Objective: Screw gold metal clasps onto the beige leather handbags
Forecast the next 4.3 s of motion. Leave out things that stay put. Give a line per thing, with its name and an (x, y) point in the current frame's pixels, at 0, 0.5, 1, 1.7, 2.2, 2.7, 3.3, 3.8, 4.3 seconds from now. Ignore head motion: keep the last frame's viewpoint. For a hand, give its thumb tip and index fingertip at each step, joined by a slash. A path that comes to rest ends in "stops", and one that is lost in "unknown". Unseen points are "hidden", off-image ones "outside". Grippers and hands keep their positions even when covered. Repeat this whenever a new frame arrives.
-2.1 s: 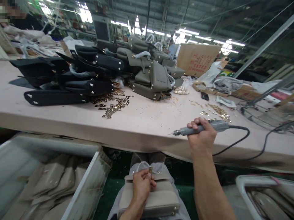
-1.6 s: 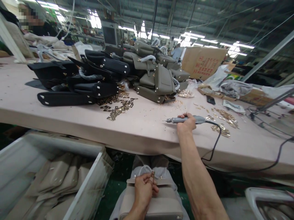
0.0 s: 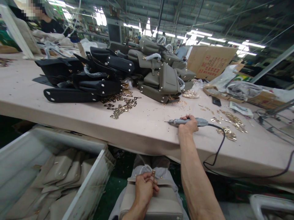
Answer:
grey electric screwdriver: (187, 122) (187, 122) (203, 145) (183, 174) (179, 175) (168, 171) (206, 162) (213, 133) (209, 134)
left hand: (156, 174)/(155, 178) (157, 173)/(155, 177) (157, 175)/(158, 178) (159, 181)/(160, 178) (157, 183)/(159, 178) (157, 185)/(158, 183) (158, 179)/(157, 179) (160, 175)/(158, 176) (157, 170)/(156, 177)
right hand: (189, 116)/(192, 118) (189, 115)/(192, 118) (201, 137)/(202, 141) (176, 165)/(178, 167) (169, 166)/(170, 168) (155, 171)/(160, 169) (197, 154)/(200, 153) (214, 126)/(218, 129) (219, 142)/(223, 141)

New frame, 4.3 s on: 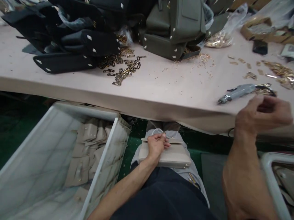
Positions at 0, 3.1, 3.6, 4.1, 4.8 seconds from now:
beige leather handbag: hidden outside hidden hidden (173, 158)

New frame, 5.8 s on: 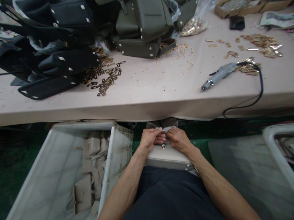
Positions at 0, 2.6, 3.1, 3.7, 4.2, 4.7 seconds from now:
gold clasp plate: hidden hidden (285, 62) (268, 68) (172, 133) (169, 146)
right hand: (171, 136)/(166, 137) (282, 51)/(283, 48) (289, 66)/(288, 60) (266, 80)/(264, 68) (172, 132)/(172, 128) (167, 142)/(167, 140)

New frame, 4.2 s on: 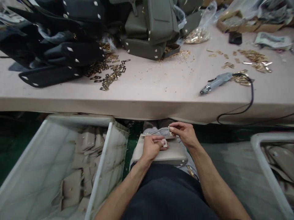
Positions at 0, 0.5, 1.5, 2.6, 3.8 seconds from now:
gold clasp plate: (170, 130) (166, 143) (167, 144) hidden (164, 133)
right hand: (171, 129)/(170, 126) (164, 139)/(164, 138) (165, 140)/(165, 140) (165, 142)/(161, 141) (165, 131)/(165, 134)

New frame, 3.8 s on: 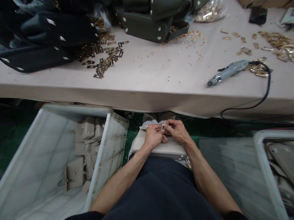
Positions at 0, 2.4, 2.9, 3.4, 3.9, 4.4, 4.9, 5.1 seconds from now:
beige leather handbag: (162, 147) hidden (166, 148) (166, 150) (168, 147) (139, 147) (135, 143) (137, 143)
gold clasp plate: (163, 128) hidden (168, 133) (161, 133) (158, 131) (163, 134) (159, 133) (160, 132)

